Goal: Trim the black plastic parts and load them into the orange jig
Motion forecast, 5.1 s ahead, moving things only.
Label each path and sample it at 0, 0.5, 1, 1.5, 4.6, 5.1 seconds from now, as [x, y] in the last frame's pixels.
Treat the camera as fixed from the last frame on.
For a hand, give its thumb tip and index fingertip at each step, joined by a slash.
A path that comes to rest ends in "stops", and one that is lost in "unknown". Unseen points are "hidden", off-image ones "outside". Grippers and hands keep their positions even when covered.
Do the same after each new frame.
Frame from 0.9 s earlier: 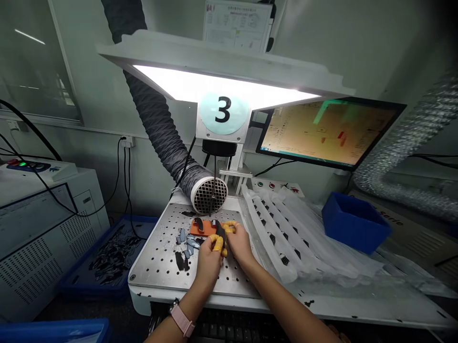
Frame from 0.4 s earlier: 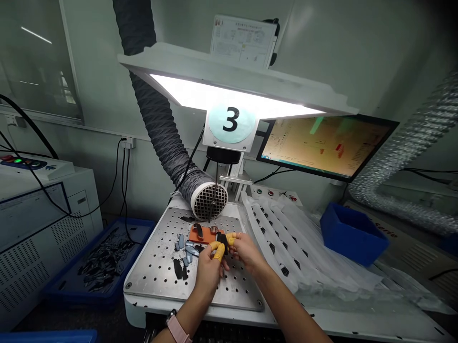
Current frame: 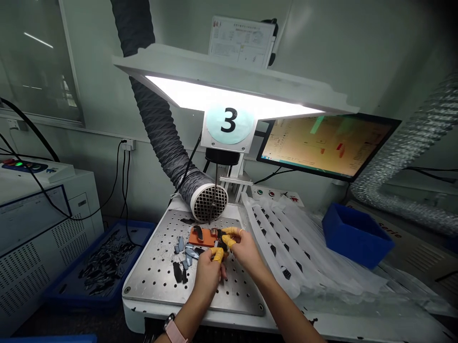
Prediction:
curved black plastic part: [222, 239] [216, 232] [215, 234] [215, 235] [232, 233] [232, 233]
black plastic part with white pattern: hidden [229, 255] [228, 254] [227, 254] [276, 155] [313, 160]
left hand: [225, 252]/[226, 256] [230, 255]/[230, 266] stops
right hand: [224, 238]/[221, 230] [220, 233]/[215, 226] [222, 233]/[215, 225] [221, 236]/[215, 228] [282, 157]/[280, 157] [320, 163]/[318, 162]

